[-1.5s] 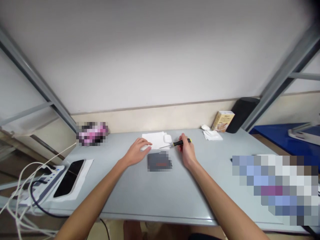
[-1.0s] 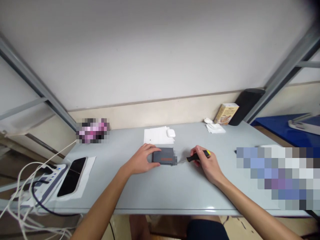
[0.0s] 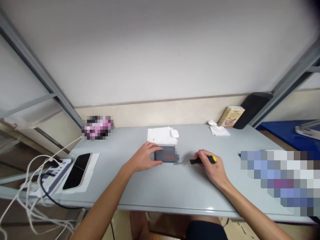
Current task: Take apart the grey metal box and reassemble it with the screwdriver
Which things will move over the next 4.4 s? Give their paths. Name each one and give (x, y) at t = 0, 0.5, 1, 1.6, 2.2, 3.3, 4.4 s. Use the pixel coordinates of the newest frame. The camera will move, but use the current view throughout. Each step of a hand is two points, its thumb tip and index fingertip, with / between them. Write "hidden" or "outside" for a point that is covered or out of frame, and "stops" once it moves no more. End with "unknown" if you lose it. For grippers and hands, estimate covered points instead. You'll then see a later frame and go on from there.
left hand: (161, 163)/(164, 151) (162, 163)/(164, 151) (162, 164)/(165, 151) (162, 164)/(165, 151) (165, 163)/(168, 153) (154, 143)/(156, 144) (148, 140)/(150, 141)

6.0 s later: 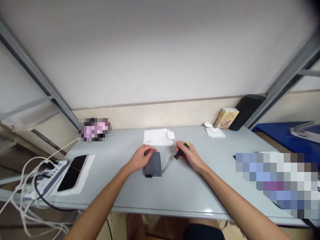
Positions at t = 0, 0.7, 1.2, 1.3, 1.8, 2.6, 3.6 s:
left hand: (152, 150)/(156, 153) (152, 151)/(156, 153) (152, 150)/(156, 153) (152, 150)/(156, 153) (156, 156)/(159, 157) (159, 161)/(163, 161) (159, 161)/(163, 162)

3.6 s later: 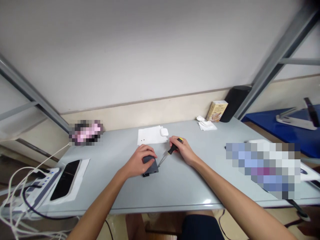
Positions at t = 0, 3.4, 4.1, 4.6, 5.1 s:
black and yellow screwdriver: (172, 149) (226, 171) (176, 138) (173, 140) (166, 143)
grey metal box cover with red lettering: (150, 165) (153, 163) (167, 158) (167, 159) (163, 159)
grey metal box base with green circuit board: (150, 167) (153, 166) (166, 160) (166, 161) (154, 161)
left hand: (154, 159)/(157, 160) (149, 175)/(154, 156) (167, 172)/(166, 153) (165, 176)/(166, 153) (159, 174)/(160, 150)
right hand: (169, 138)/(172, 147) (214, 140)/(205, 142) (178, 130)/(173, 131) (177, 128)/(170, 133) (171, 130)/(163, 137)

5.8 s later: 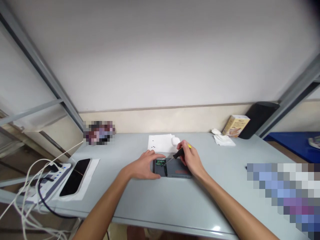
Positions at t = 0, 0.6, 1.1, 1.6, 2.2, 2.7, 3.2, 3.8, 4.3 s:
black and yellow screwdriver: (178, 154) (186, 157) (187, 155) (185, 158) (182, 155) (174, 156) (169, 154) (164, 145) (164, 146)
grey metal box cover with red lettering: (178, 168) (185, 168) (188, 169) (187, 169) (184, 167) (183, 170) (191, 168) stops
left hand: (160, 179)/(166, 158) (158, 179)/(164, 158) (164, 175)/(169, 158) (168, 179)/(173, 162) (156, 157)/(162, 157) (152, 157)/(158, 162) stops
right hand: (182, 141)/(178, 151) (188, 142)/(188, 153) (192, 141)/(190, 151) (189, 144)/(188, 155) (182, 145)/(182, 154) (176, 148)/(177, 155) (168, 145)/(170, 150) (166, 140)/(161, 135) (164, 141)/(162, 137)

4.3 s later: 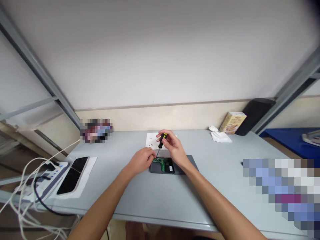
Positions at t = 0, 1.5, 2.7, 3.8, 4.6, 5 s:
right hand: (162, 139)/(159, 134) (168, 134)/(168, 134) (163, 135)/(159, 137) (172, 130)/(163, 133) (171, 132)/(163, 138) (172, 132)/(164, 138)

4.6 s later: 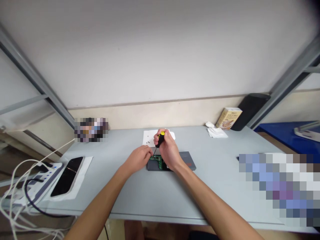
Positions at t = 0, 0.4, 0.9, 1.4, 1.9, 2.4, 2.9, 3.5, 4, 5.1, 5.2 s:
black and yellow screwdriver: (159, 142) (160, 142) (160, 142) (161, 142) (168, 138) (176, 137) (183, 137) (184, 136) (186, 136) (176, 143) (175, 144)
grey metal box base with green circuit board: (159, 163) (159, 163) (159, 163) (159, 163) (159, 163) (159, 163) (159, 163) (161, 160) (165, 161) stops
left hand: (148, 153)/(152, 157) (148, 153)/(151, 157) (148, 153)/(151, 157) (148, 153)/(151, 157) (152, 152)/(153, 155) (156, 141)/(156, 143) (164, 146)/(164, 145) (168, 166)/(168, 152) (170, 169)/(172, 157) (172, 168)/(171, 153) (172, 168)/(171, 153)
right hand: (167, 129)/(159, 135) (167, 129)/(160, 135) (169, 127)/(162, 134) (168, 127)/(161, 135) (179, 123)/(176, 127) (180, 125)/(180, 129) (189, 121)/(188, 127) (194, 122)/(195, 127) (197, 123)/(198, 128) (179, 130)/(184, 136) (177, 132)/(181, 138)

